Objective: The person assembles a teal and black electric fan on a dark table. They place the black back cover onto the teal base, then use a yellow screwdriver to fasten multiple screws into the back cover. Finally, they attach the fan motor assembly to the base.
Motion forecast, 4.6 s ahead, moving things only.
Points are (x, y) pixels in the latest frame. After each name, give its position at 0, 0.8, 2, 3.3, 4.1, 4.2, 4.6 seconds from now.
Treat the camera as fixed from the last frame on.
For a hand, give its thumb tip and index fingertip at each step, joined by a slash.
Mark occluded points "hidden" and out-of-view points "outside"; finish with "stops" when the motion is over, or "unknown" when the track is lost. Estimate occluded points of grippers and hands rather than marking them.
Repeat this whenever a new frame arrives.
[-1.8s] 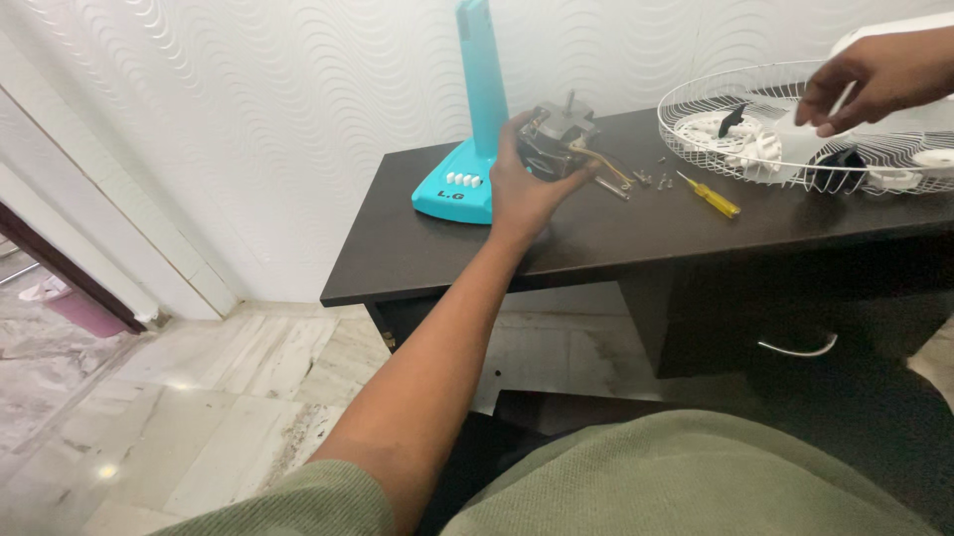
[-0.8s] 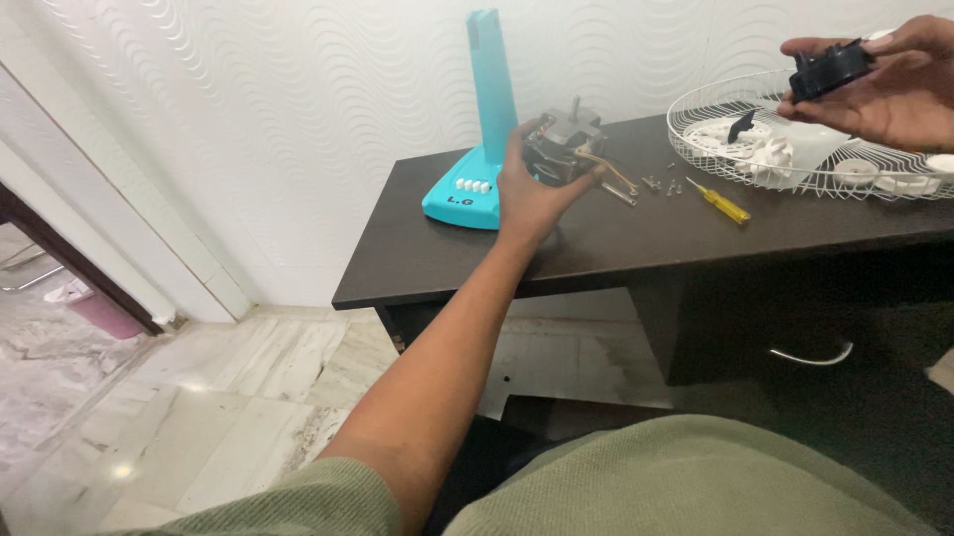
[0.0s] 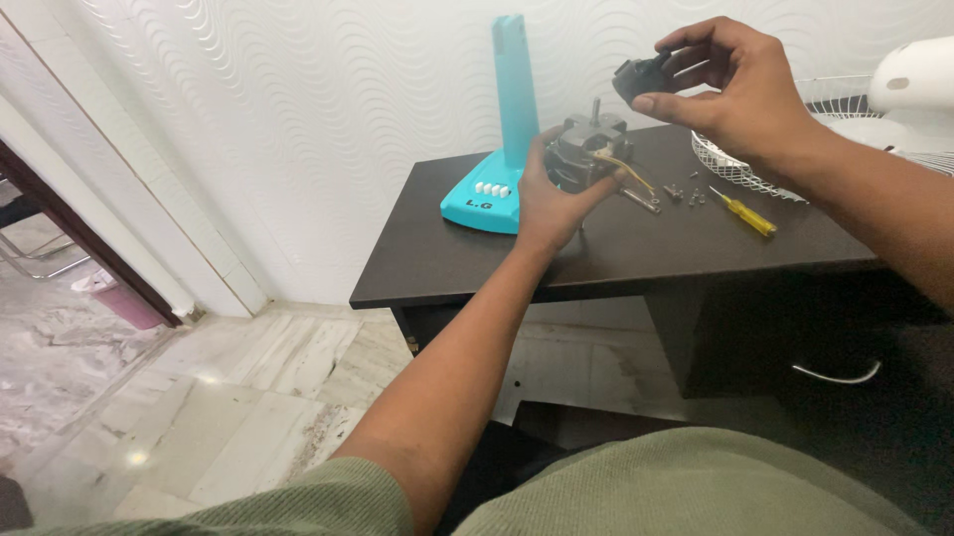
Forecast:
metal fan motor with wires: (587, 153) (590, 162) (599, 166) (597, 169) (596, 167) (594, 167) (597, 178)
black plastic back cover: (644, 79) (614, 103) (627, 111) (623, 137) (598, 127) (602, 135) (624, 152)
left hand: (622, 178)/(570, 126) (621, 190)/(573, 132) (627, 197)/(585, 133) (630, 195)/(589, 131) (621, 189)/(582, 128) (623, 192)/(584, 130) (616, 201)/(597, 131)
right hand: (643, 109)/(660, 54) (623, 123)/(627, 77) (632, 142)/(629, 91) (641, 121)/(627, 103) (624, 122)/(607, 99) (627, 132)/(609, 107) (651, 158)/(636, 122)

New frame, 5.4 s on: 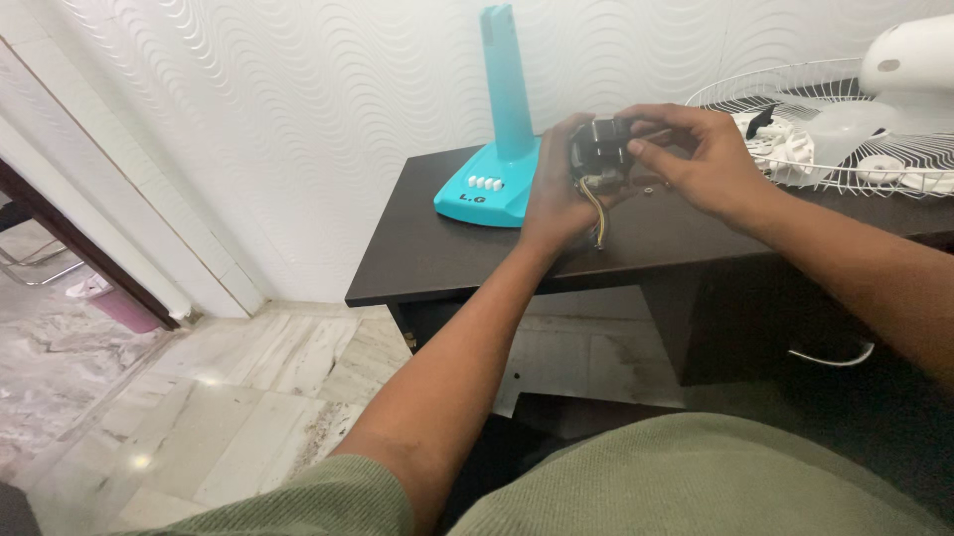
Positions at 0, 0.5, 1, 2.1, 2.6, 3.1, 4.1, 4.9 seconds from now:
small metal screw: hidden hidden hidden hidden hidden (693, 162) (642, 143) (626, 150)
left hand: (633, 193)/(590, 114) (636, 190)/(591, 107) (636, 190)/(593, 105) (643, 194)/(628, 112) (642, 192)/(625, 114) (643, 192)/(625, 113) (637, 188)/(614, 112) (639, 189)/(605, 114)
right hand: (635, 150)/(618, 117) (631, 151)/(615, 117) (635, 152)/(621, 120) (656, 151)/(637, 105) (710, 181)/(695, 175) (703, 172)/(705, 157) (655, 154)/(652, 141) (636, 159)/(637, 148)

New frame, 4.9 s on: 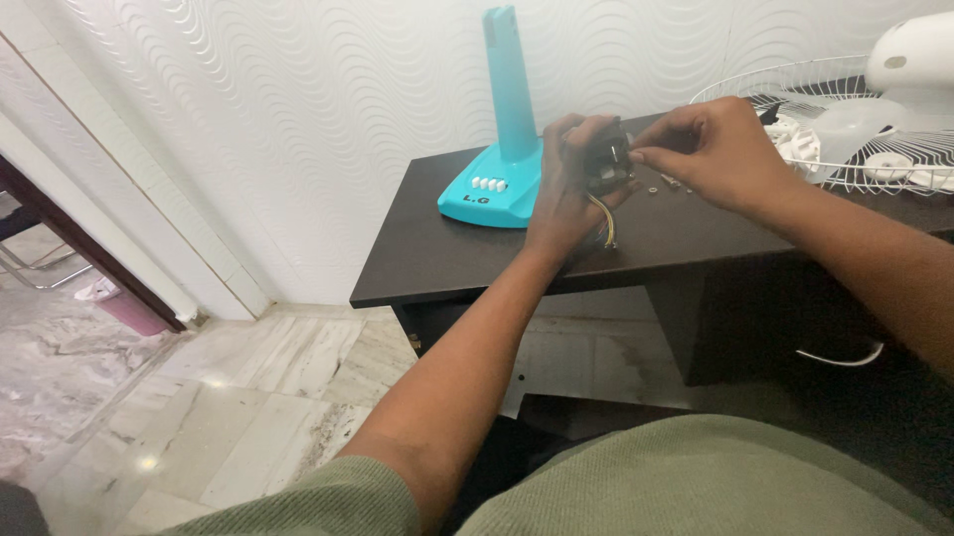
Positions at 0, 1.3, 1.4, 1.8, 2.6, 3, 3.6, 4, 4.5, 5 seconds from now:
yellow screwdriver: hidden hidden hidden hidden (711, 111) (685, 107) (708, 104) (656, 99) stops
left hand: (642, 189)/(608, 114) (644, 189)/(607, 112) (644, 189)/(607, 110) (640, 187)/(607, 111) (638, 188)/(609, 113) (639, 187)/(606, 111) (634, 186)/(603, 111) (633, 187)/(602, 107) (638, 190)/(563, 96) (630, 190)/(602, 109)
right hand: (639, 159)/(640, 148) (632, 158)/(638, 144) (634, 161)/(646, 142) (727, 200)/(738, 191) (692, 131)/(696, 110) (683, 125)/(662, 115) (685, 114)/(677, 94) (618, 145)/(619, 105) (613, 143)/(612, 116) (616, 142)/(616, 113)

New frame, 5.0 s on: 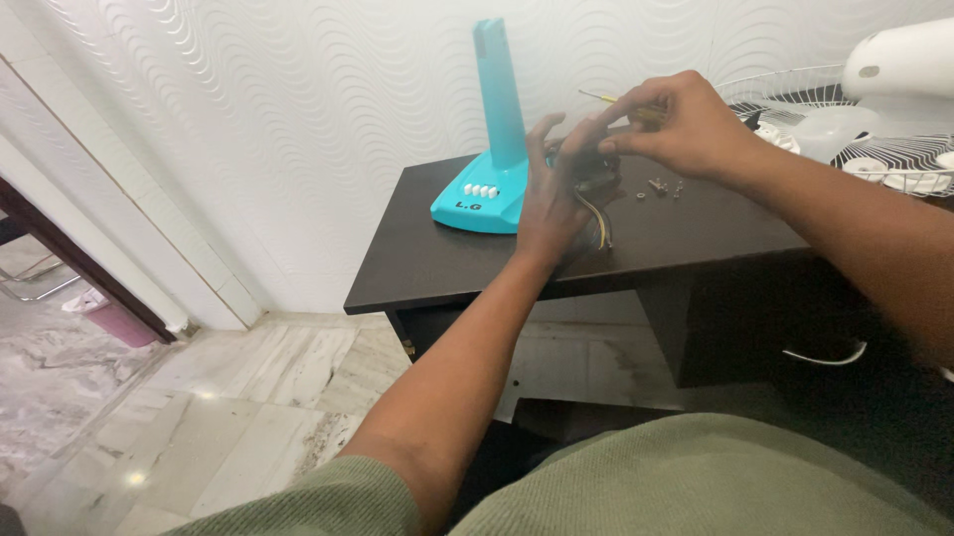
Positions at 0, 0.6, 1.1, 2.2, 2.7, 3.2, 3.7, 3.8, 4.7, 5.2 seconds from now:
yellow screwdriver: (635, 109) (673, 69) (666, 132) (654, 132) (656, 120) (640, 131) (640, 127) (652, 126) stops
right hand: (604, 150)/(603, 122) (664, 89)/(658, 61) (684, 142)/(670, 121) (657, 144)/(680, 125) (657, 139)/(675, 118) (647, 134)/(689, 124) (651, 134)/(688, 121) (656, 143)/(670, 110) stops

